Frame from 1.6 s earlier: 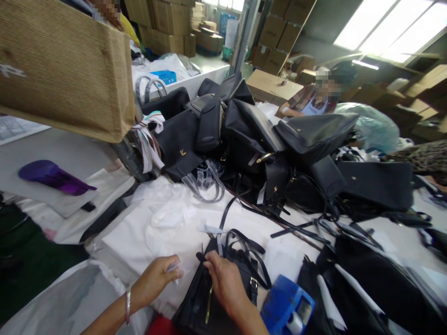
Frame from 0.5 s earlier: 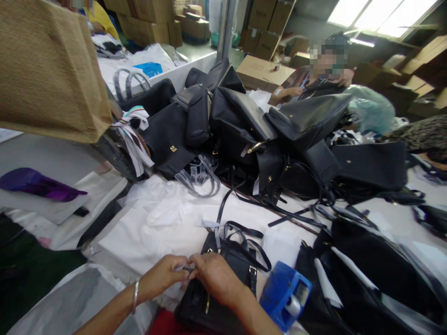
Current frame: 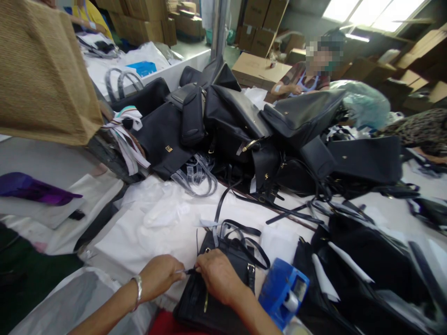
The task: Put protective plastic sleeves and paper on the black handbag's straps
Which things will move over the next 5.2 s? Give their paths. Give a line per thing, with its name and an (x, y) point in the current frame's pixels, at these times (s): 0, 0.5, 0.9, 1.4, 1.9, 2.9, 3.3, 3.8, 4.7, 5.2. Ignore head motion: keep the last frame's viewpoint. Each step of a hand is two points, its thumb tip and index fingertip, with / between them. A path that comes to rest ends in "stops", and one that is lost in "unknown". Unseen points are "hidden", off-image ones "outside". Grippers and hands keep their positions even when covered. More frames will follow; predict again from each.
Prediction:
clear plastic strap sleeve: (182, 273) (187, 272) (188, 269) (184, 251) (187, 243) (180, 256) stops
clear plastic strap sleeve: hidden hidden hidden hidden hidden (200, 289) (193, 299) (185, 291) (174, 286) (177, 289)
left hand: (186, 273)/(176, 283) (190, 272)/(183, 282) (193, 267)/(183, 280) (188, 246)/(179, 260) (189, 241)/(189, 241) (201, 286)/(198, 277) (197, 303)/(191, 294) (191, 295)/(184, 301) (184, 283)/(177, 287) (184, 292)/(176, 292)
right hand: (200, 269)/(198, 270) (197, 275)/(192, 272) (204, 265)/(202, 266) (198, 272)/(201, 266) (222, 291)/(222, 290) (201, 292)/(200, 282) (202, 294)/(205, 306) (198, 279)/(201, 288) (208, 281)/(203, 281) (211, 284)/(206, 285)

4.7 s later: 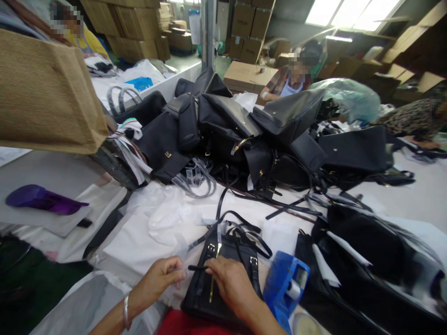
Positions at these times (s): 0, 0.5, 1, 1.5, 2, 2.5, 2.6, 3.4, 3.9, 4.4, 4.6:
clear plastic strap sleeve: (182, 248) (182, 248) (182, 248) (182, 248) (182, 248) (182, 248) (182, 248) (194, 238) (191, 240) (193, 255) (197, 265)
clear plastic strap sleeve: (180, 276) (182, 279) (182, 277) (186, 278) (191, 283) (191, 278) (192, 277) (196, 247) (193, 246) (194, 258) (198, 267)
left hand: (188, 272)/(182, 278) (188, 280)/(182, 282) (187, 279)/(181, 280) (189, 278)/(186, 282) (195, 287)/(189, 294) (196, 273)/(191, 287) (197, 272)/(192, 285) (195, 243)/(197, 250) (195, 239)/(196, 244) (193, 248)/(194, 242) (197, 255)/(197, 250)
right hand: (210, 269)/(206, 270) (213, 272)/(209, 273) (216, 275)/(210, 275) (215, 280)/(213, 284) (214, 289)/(205, 281) (212, 274)/(212, 265) (215, 268)/(216, 269) (205, 246)/(206, 245) (206, 241)/(206, 239) (208, 252)/(204, 246) (207, 266)/(205, 254)

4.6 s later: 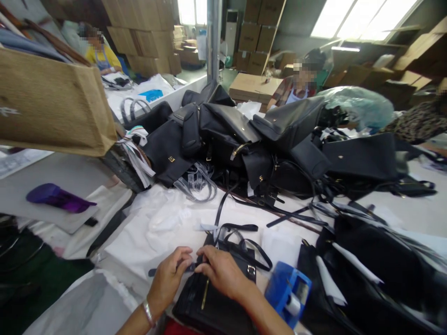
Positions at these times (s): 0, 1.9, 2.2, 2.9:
black handbag with gold zipper: (215, 290) (217, 328) outside (207, 326)
clear plastic strap sleeve: (189, 266) outside outside outside
clear plastic strap sleeve: (190, 269) outside outside outside
right hand: (199, 268)/(198, 256) outside outside outside

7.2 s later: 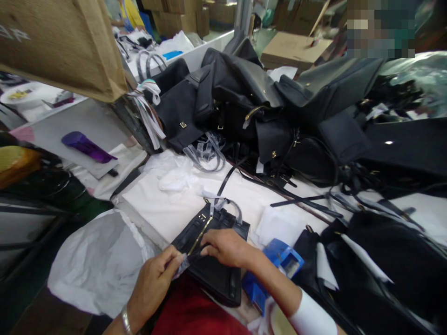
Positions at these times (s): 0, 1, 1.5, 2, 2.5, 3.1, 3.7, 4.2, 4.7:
black handbag with gold zipper: (210, 251) (217, 250) (219, 244) (220, 240) (220, 239) (217, 240) (218, 240) stops
clear plastic strap sleeve: (181, 264) (208, 224) (208, 217) (210, 215) (210, 210) (210, 205) (213, 204) (217, 204) (220, 202)
clear plastic strap sleeve: (182, 268) (208, 227) (209, 219) (211, 219) (210, 213) (211, 207) (213, 207) (217, 206) (220, 205)
left hand: (184, 256)/(182, 269) (208, 221)/(207, 227) (209, 212)/(205, 219) (211, 211)/(208, 217) (208, 207)/(205, 212) (210, 205)/(206, 208) (212, 205)/(209, 208) (215, 205)/(213, 208) (220, 206)/(217, 208)
right hand: (203, 254)/(202, 250) (215, 228)/(212, 228) (217, 220)/(214, 220) (224, 211)/(216, 209) (216, 208)/(213, 210) (216, 206)/(213, 208) (219, 211)/(217, 211) (223, 208)/(223, 211) (226, 209)/(226, 211)

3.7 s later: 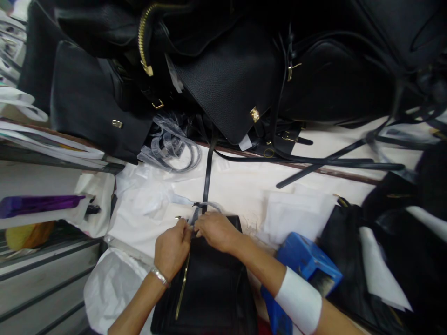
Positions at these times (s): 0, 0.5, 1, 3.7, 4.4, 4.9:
black handbag with gold zipper: (206, 279) (207, 279) (210, 281) hidden (180, 235) (197, 271)
clear plastic strap sleeve: (191, 224) (197, 220) (201, 215) hidden hidden (294, 122)
clear plastic strap sleeve: (192, 228) (198, 224) (202, 219) hidden hidden (299, 134)
left hand: (189, 228)/(188, 232) (194, 225)/(193, 229) (201, 222)/(200, 224) unknown
right hand: (201, 231)/(199, 232) (206, 225)/(207, 227) (210, 225)/(211, 226) unknown

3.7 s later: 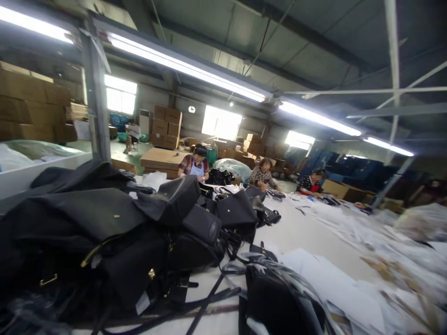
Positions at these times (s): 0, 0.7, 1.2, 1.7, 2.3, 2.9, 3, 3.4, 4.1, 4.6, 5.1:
clear plastic strap sleeve: hidden hidden (171, 277) outside outside outside outside outside outside outside outside
clear plastic strap sleeve: hidden hidden (174, 284) outside outside outside outside outside outside outside outside

